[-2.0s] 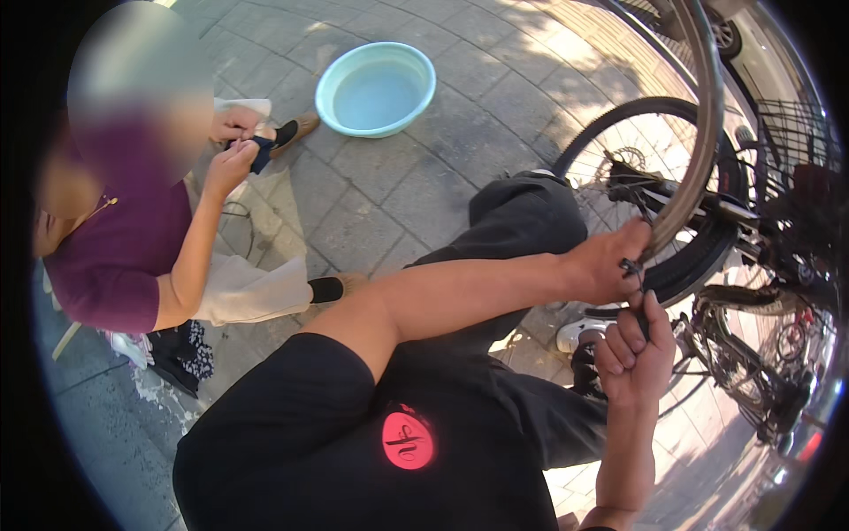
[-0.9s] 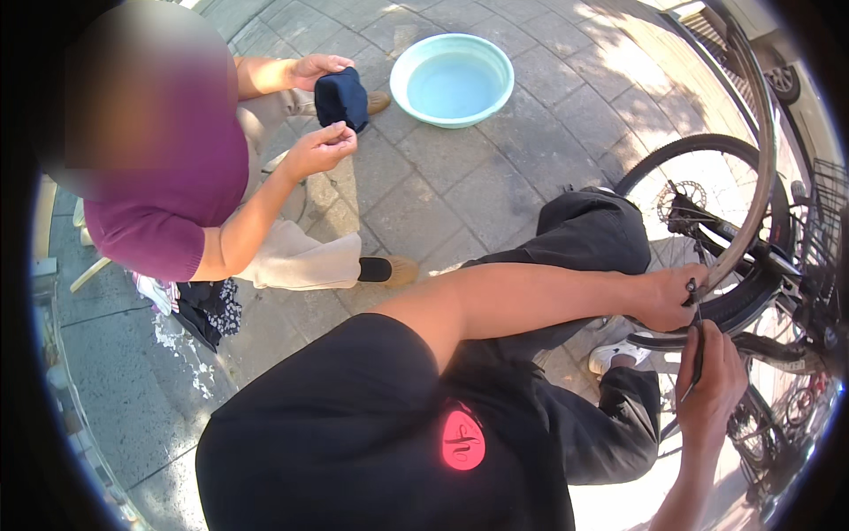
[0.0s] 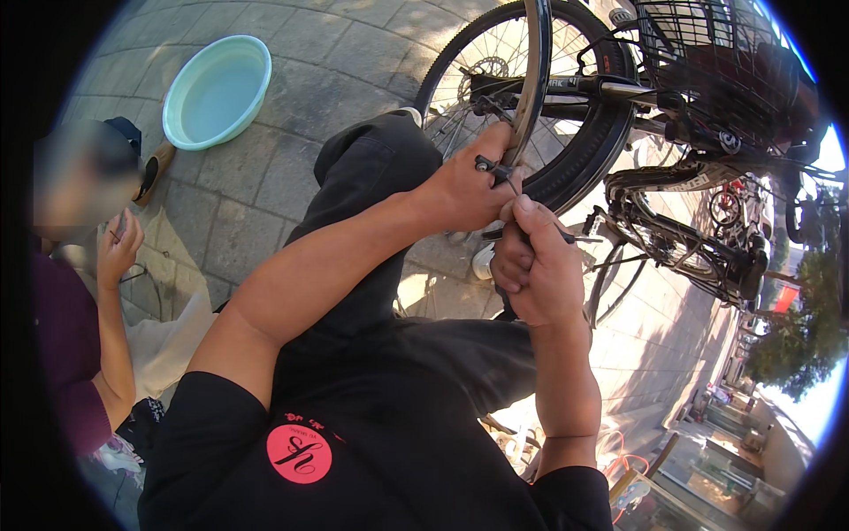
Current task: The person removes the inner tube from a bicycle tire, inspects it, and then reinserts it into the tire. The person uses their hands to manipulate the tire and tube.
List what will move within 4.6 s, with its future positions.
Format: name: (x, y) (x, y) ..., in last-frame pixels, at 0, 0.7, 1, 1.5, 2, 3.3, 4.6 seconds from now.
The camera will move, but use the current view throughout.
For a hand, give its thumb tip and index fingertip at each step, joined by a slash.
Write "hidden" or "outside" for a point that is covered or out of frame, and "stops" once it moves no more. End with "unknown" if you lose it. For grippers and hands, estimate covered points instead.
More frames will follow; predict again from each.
loose curved black fender: (537, 66) (549, 84) (578, 96) (556, 152) (572, 156) (681, 309) hidden
black three-way hex wrench: (541, 220) (520, 204) (619, 195) (615, 154) (631, 162) (652, 381) (627, 340)
small black fender clip with bolt: (492, 169) (493, 173) (496, 185) (483, 203) (499, 202) (480, 158) (523, 200)
left hand: (520, 172)/(515, 154) (506, 184)/(500, 164) (520, 223)/(523, 204) (512, 259)/(516, 213) (496, 191)/(502, 192) (463, 137)/(504, 135) (516, 193)/(538, 180)
right hand: (526, 201)/(507, 216) (538, 227)/(544, 217) (579, 162)/(586, 172) (588, 112)/(583, 129) (609, 112)/(604, 137) (651, 351)/(646, 362) (626, 319)/(624, 313)

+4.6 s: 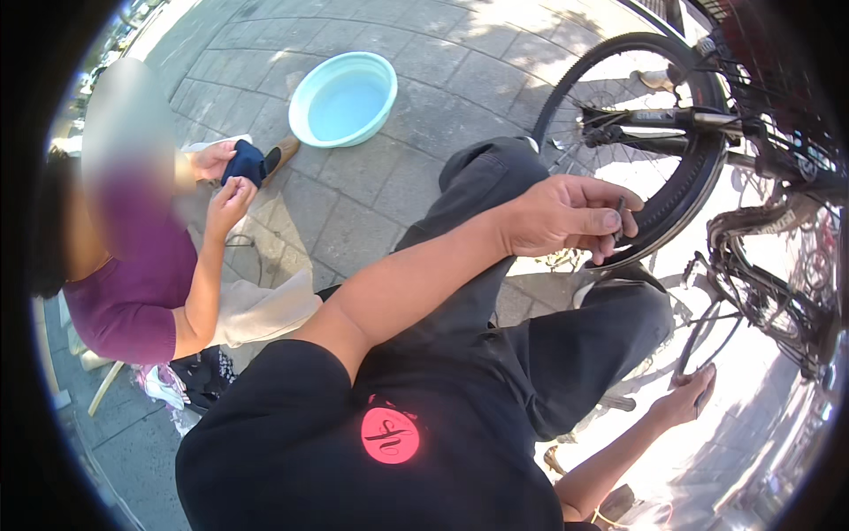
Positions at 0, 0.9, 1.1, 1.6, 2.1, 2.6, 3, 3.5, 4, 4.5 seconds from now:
black three-way hex wrench: (703, 394) (634, 284) (638, 276) (652, 275) (626, 248) (641, 249) (560, 307) hidden hidden hidden
small black fender clip with bolt: (620, 223) (612, 221) (611, 223) (612, 224) (600, 207) hidden hidden hidden hidden hidden
left hand: (613, 215)/(635, 207) (602, 226)/(624, 212) (603, 231)/(625, 216) (602, 221)/(625, 208) (611, 197)/(622, 205) (576, 81)/(591, 81) (518, 28)/(528, 36) (485, 33)/(496, 42) (444, 42)/(469, 50) (535, 56)/(539, 63)
right hand: (707, 370)/(707, 365) (614, 247)/(627, 234) (616, 246)/(624, 237) (637, 244)/(638, 236) (633, 207)/(609, 215) (647, 218)/(634, 203) (545, 282)/(549, 288) (496, 211)/(505, 210) (519, 224)/(529, 226) (476, 256)/(480, 249)

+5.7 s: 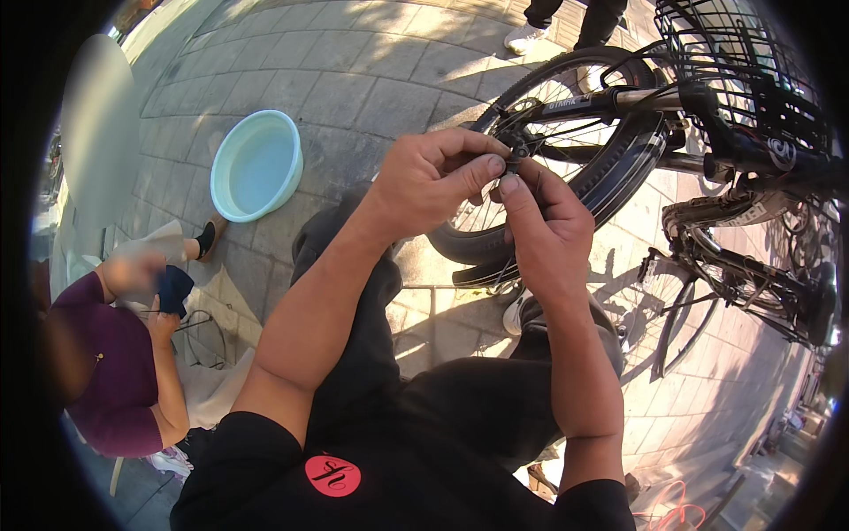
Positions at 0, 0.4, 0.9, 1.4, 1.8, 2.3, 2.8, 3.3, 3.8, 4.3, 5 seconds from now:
small black fender clip with bolt: (507, 170) (507, 172) (506, 163) (494, 153) (496, 158) (519, 207) (506, 179) (496, 179) (491, 178) (488, 171) (477, 186)
left hand: (498, 167)/(499, 155) (492, 181)/(498, 155) (484, 182)/(491, 156) (477, 169)/(479, 148) (474, 168)/(480, 151) (485, 200)/(485, 192) (489, 177)/(480, 169) (475, 152)/(486, 142) (458, 189)/(470, 169) (457, 175)/(466, 157) (459, 179)/(455, 161)
right hand: (512, 181)/(506, 167) (514, 178)/(497, 167) (505, 175)/(497, 154) (491, 175)/(490, 162) (493, 175)/(490, 179) (536, 167)/(521, 186) (524, 160)/(515, 177) (513, 143)/(497, 165) (479, 186)/(488, 169) (477, 177)/(486, 173) (477, 182)/(484, 183)

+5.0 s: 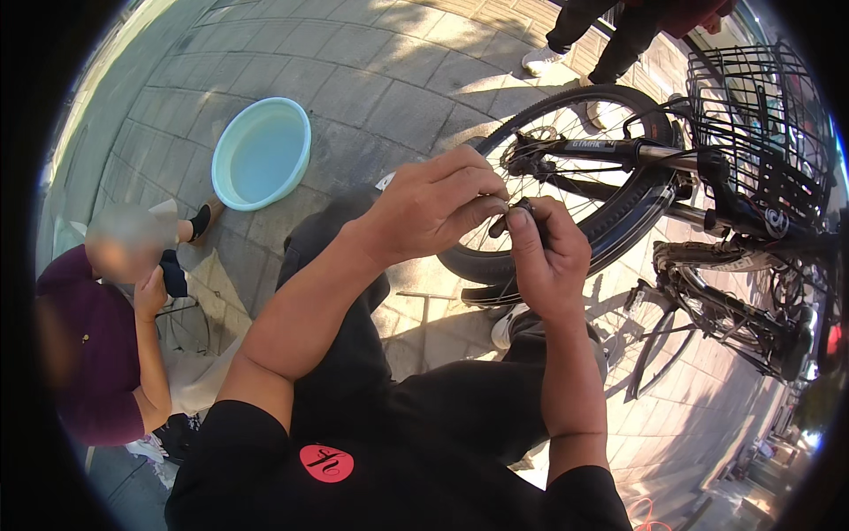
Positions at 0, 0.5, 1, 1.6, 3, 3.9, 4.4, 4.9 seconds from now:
small black fender clip with bolt: (511, 216) (518, 217) (499, 222) (498, 200) (500, 194) (482, 195) stops
left hand: (496, 208)/(495, 192) (495, 193)/(494, 205) (490, 215)/(487, 205) (486, 189)/(488, 189) (475, 198)/(481, 188) (467, 190)/(469, 199) (464, 183)/(468, 201) (468, 202)/(468, 189)
right hand: (512, 213)/(516, 215) (518, 219)/(521, 214) (502, 224)/(505, 223) (482, 214)/(484, 222) (499, 205)/(496, 189) (485, 206)/(478, 199) (485, 207)/(481, 195) (491, 199)/(478, 204)

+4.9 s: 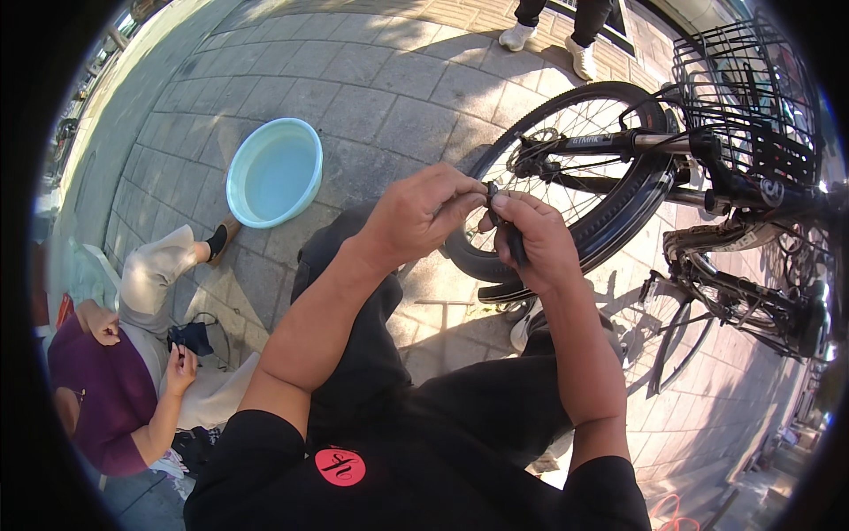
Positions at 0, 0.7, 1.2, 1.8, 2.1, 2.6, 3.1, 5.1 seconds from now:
small black fender clip with bolt: (492, 196) (484, 200) (490, 189) (479, 204) (494, 218) (519, 209) (501, 210) hidden
left hand: (477, 201)/(477, 189) (464, 191)/(458, 206) (479, 202)/(475, 185) (467, 182)/(466, 200) (478, 215)/(473, 214) (471, 207)/(464, 211) (381, 123)/(381, 131) (536, 198)/(541, 208)
right hand: (499, 198)/(487, 204) (482, 209)/(481, 195) (494, 193)/(489, 191) (485, 219)/(485, 209) (489, 224)/(491, 225) (522, 198)/(515, 215) (509, 213)/(507, 215) (574, 259)/(573, 276)

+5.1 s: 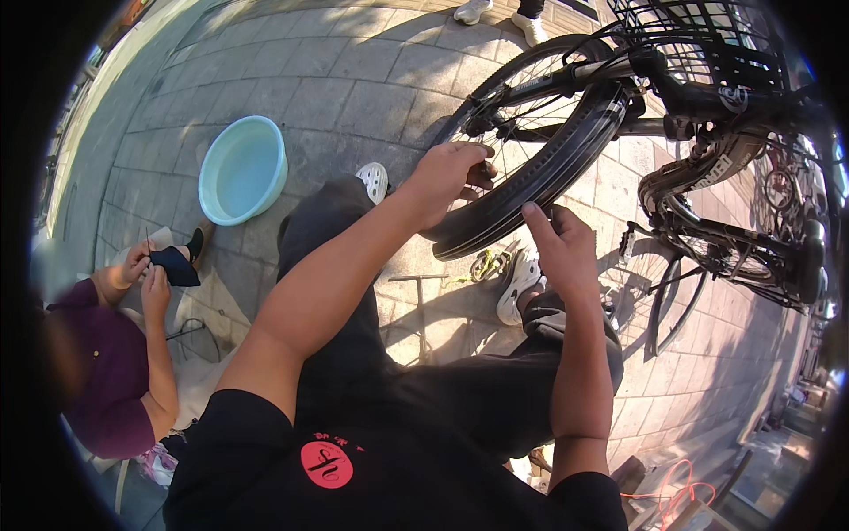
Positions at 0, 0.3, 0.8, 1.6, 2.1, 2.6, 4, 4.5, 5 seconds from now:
thin metal fender stay: hidden hidden (467, 120) (470, 133) (508, 127) (515, 123) (513, 117) stops
left hand: (483, 151)/(492, 162) (472, 146)/(475, 159) (460, 123)/(449, 129) (461, 159)/(448, 159) (519, 148)/(512, 146) (536, 157)/(522, 154) (523, 142)/(525, 139) (524, 140)/(535, 151) (529, 141)/(534, 146)
right hand: (529, 206)/(534, 227) (532, 213)/(536, 236) (528, 216)/(543, 242) (526, 216)/(537, 230) (546, 182)/(557, 212) (574, 162)/(585, 161) (534, 183)/(547, 178) (534, 179)/(546, 176) (535, 175)/(546, 174)

